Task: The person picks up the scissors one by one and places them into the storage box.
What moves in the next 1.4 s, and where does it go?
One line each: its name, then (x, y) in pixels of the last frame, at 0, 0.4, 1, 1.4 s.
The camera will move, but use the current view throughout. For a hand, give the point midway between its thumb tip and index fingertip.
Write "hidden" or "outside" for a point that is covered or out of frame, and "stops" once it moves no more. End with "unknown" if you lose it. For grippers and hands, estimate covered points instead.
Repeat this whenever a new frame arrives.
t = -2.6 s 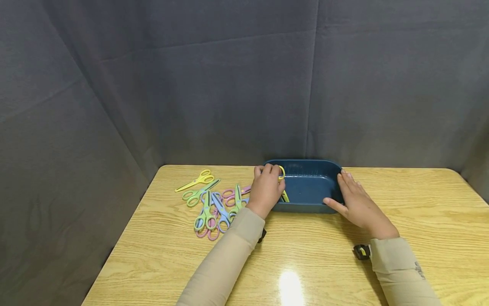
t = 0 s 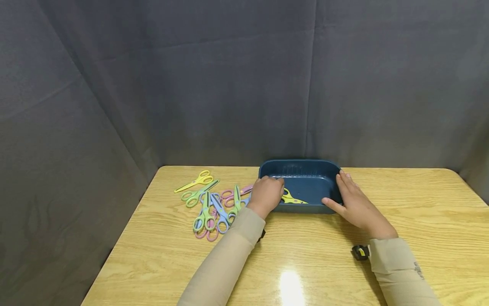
left hand: (281, 184) (281, 184) (268, 190) (251, 191)

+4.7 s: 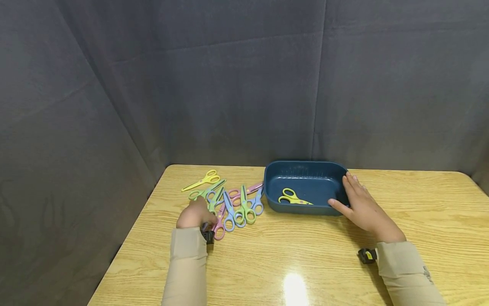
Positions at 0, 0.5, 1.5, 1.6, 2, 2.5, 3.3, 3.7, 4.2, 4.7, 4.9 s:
green scissors: (212, 205) (212, 204) (209, 198) (208, 194) (212, 182) (216, 177) (235, 174) (244, 175) (254, 178) (260, 182) (261, 184)
left hand: (213, 209) (214, 213) (210, 199) (210, 196) (215, 188) (220, 183) (237, 179) (246, 180) (254, 183) (260, 186) (262, 187)

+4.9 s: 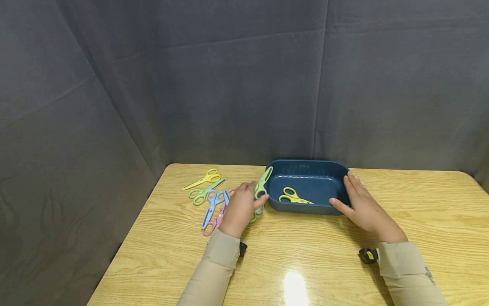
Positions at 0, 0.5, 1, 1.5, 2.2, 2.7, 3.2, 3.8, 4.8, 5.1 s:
green scissors: (262, 183) (266, 183) (271, 182) (275, 183) (281, 186) (288, 187) (291, 187) stops
left hand: (262, 187) (266, 187) (270, 187) (270, 189) (276, 189) (283, 191) (284, 193) (283, 194) (282, 189) (281, 189)

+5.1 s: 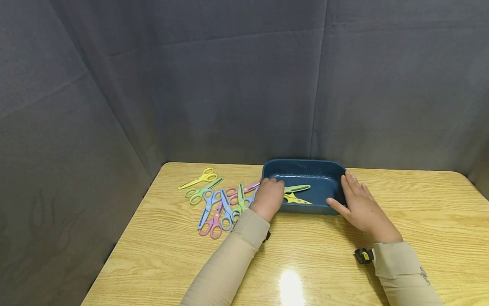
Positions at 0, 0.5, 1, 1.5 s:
left hand: (278, 189) (279, 188) (282, 186) (267, 184)

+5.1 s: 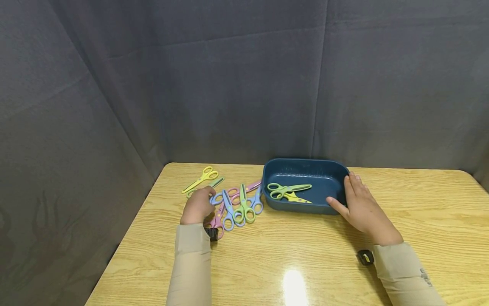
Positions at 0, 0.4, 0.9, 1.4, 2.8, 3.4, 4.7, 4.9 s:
blue scissors: (213, 203) (212, 200) (213, 196) (218, 191) (236, 181) (245, 179) (273, 180) (278, 180)
left hand: (217, 197) (217, 195) (220, 192) (224, 187) (241, 181) (248, 180) (272, 183) (276, 183)

